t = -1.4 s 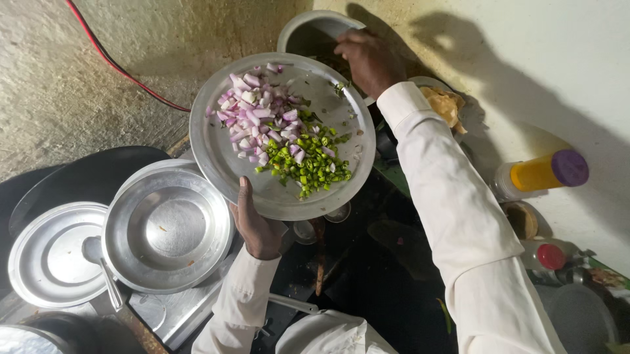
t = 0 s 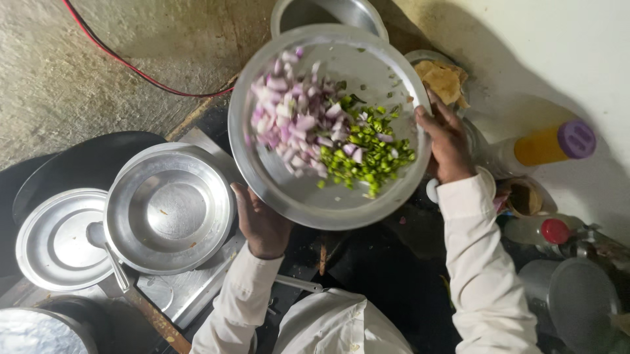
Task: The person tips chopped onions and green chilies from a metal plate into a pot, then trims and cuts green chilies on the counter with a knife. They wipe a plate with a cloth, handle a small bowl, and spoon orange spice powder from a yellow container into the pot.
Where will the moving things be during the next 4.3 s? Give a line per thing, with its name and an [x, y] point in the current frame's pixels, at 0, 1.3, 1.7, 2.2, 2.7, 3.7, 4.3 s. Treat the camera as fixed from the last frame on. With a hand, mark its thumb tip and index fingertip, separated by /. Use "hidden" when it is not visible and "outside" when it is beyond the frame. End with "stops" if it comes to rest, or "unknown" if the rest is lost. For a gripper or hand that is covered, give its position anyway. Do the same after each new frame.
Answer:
large round metal plate: [330, 127] [285, 91] [271, 85] [264, 87] [280, 80] [264, 69] [260, 63]
chopped red onions: [295, 113] [264, 101] [255, 90] [253, 84] [264, 67] [294, 9] [320, 27]
chopped green chilies: [366, 152] [311, 54] [281, 44] [337, 51] hidden hidden hidden
left hand: [233, 190]/[270, 165] [262, 154]/[265, 140] [258, 150]/[257, 137] [259, 157]/[253, 135] [240, 138]/[262, 121] [243, 133]/[252, 120] [237, 120]/[254, 108]
right hand: [420, 111]/[419, 87] [322, 110]/[295, 70] [303, 69]/[285, 51] [335, 7]/outside [265, 138]/[240, 104] [309, 36]/[297, 22] [328, 93]/[315, 88]

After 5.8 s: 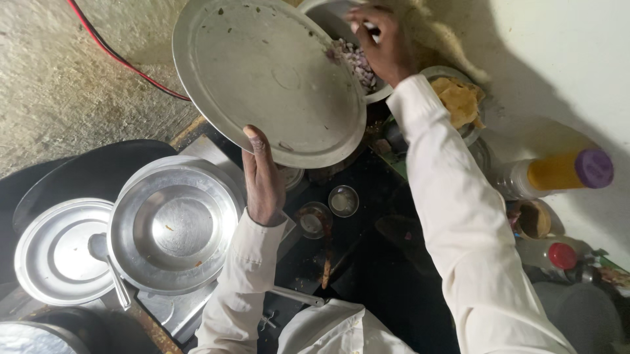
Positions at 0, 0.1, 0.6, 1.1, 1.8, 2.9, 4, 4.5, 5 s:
large round metal plate: [269, 81] [269, 80] [272, 82] [278, 72] [340, 67] [428, 105] [488, 96] [481, 86] [520, 96]
left hand: [249, 135]/[268, 123] [251, 137]/[270, 128] [257, 132]/[277, 121] [263, 131]/[282, 118] [304, 157]/[281, 127] [361, 144]/[379, 139] [400, 111]/[419, 103] [390, 100]/[413, 88] [421, 97]/[435, 78]
right hand: [354, 23]/[349, 15] [347, 55]/[340, 44] [360, 69]/[355, 62] [358, 62]/[353, 50] [471, 121]/[477, 113] [500, 201]/[479, 176] [454, 107]/[468, 94] [469, 103]/[479, 92] [482, 102]/[489, 91]

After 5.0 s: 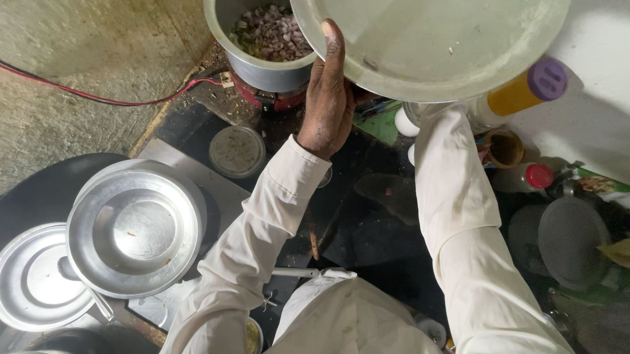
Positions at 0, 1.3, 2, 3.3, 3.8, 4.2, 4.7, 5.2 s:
large round metal plate: [429, 15] [346, 55] [397, 47] [283, 30] [279, 25] hidden hidden hidden
left hand: [327, 40]/[353, 19] [303, 104]/[321, 96] [324, 126]/[340, 111] [337, 197]/[349, 185] [339, 201]/[348, 194] [383, 219]/[386, 213] [451, 277]/[455, 262] [476, 263]/[483, 259]
right hand: [425, 38]/[432, 25] [418, 117]/[432, 87] [462, 123]/[484, 93] [340, 78]/[361, 56] [356, 129]/[356, 114] [422, 243]/[419, 238] [514, 288]/[519, 273] [518, 282]/[516, 279]

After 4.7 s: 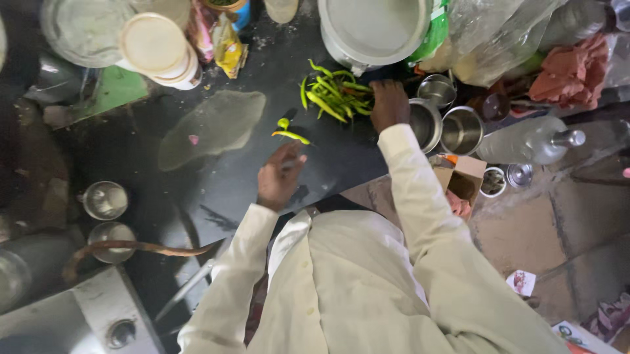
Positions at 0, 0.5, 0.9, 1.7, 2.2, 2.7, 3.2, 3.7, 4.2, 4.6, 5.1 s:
kitchen knife: hidden hidden [357, 81] [281, 141] [263, 122] [271, 127] [295, 126] [317, 125] [338, 124] [317, 143] [279, 149]
long light green chili: hidden [308, 98] [297, 108] [248, 156] [241, 144] [249, 148] [258, 147] [268, 148] [269, 155] [272, 157] [271, 147]
left hand: [303, 160]/[297, 142] [330, 113]/[333, 103] [303, 108]/[297, 99] [242, 145]/[247, 133] [246, 144]/[249, 136] [264, 147]/[271, 141] [280, 146]/[284, 142] [286, 144]/[288, 139] [286, 149]/[288, 143] [278, 169]/[265, 164] [269, 159]/[260, 145]
right hand: [378, 100]/[371, 82] [376, 92]/[374, 90] [362, 92]/[363, 86] [278, 158]/[275, 143] [264, 150]/[267, 147] [276, 146]/[271, 147] [289, 141]/[276, 141] [296, 137]/[296, 157] [338, 143]/[347, 119] [327, 167]/[325, 147] [299, 179]/[290, 152]

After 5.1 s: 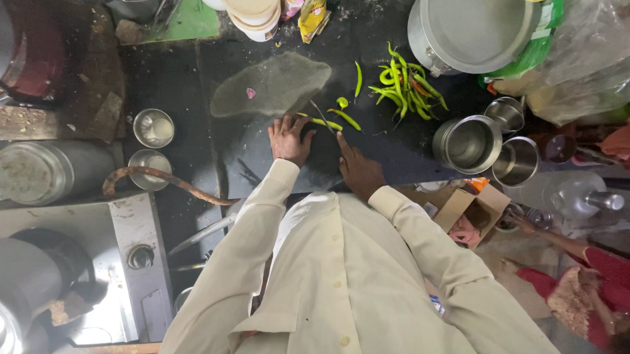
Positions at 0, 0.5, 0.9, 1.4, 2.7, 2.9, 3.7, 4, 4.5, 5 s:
kitchen knife: [329, 126] [322, 123] [324, 124] [341, 138] [387, 96] [385, 96] [376, 110] [373, 121] [370, 146] [365, 146]
long light green chili: [321, 122] [322, 121] [323, 121] [323, 121] [294, 115] stops
small curled green chili: [343, 102] [343, 102] [343, 102] [343, 102] [364, 116] [360, 118] [378, 125] [374, 132] [374, 136] [369, 137]
left hand: [315, 133]/[311, 117] [316, 127]/[313, 120] [317, 126]/[315, 122] [313, 122]/[309, 117] [360, 126]/[355, 113] [355, 122]/[355, 114] [367, 127]/[371, 113] [365, 136]/[367, 123] [368, 139]/[370, 126] [365, 140]/[365, 128]
right hand: [340, 162]/[339, 132] [333, 156]/[329, 126] [335, 162]/[332, 131] [348, 172]/[344, 143] [368, 116]/[370, 110] [365, 120]/[367, 115] [382, 123]/[367, 142] [377, 132]/[366, 150] [379, 134]/[367, 151] [372, 134]/[364, 153]

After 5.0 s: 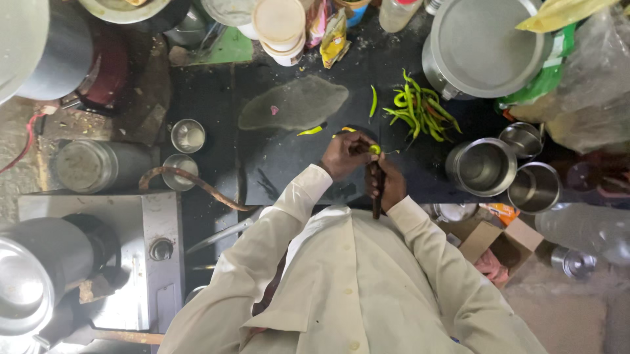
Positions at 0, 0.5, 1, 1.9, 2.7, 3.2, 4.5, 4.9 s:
kitchen knife: [376, 162] [386, 173] [421, 149] [335, 136] [332, 129] [351, 122] [415, 130] [416, 134]
small curled green chili: [375, 149] [383, 155] [346, 152] [340, 162] [319, 137] stops
green chili with reddish tip: [348, 129] [348, 129] [348, 129] [348, 129] [348, 129] [348, 129] [373, 93] hidden
left hand: [376, 156]/[376, 145] [383, 160]/[385, 150] [348, 156]/[342, 146] [336, 163]/[335, 156] [316, 139]/[310, 125] [344, 144]/[335, 131] [356, 125]/[374, 103] [380, 115]/[385, 107]
right hand: [383, 151]/[375, 168] [388, 154]/[376, 166] [414, 148]/[405, 159] [334, 162]/[341, 162] [334, 143]/[339, 129] [347, 135]/[361, 117] [406, 145]/[400, 137] [413, 151]/[406, 143]

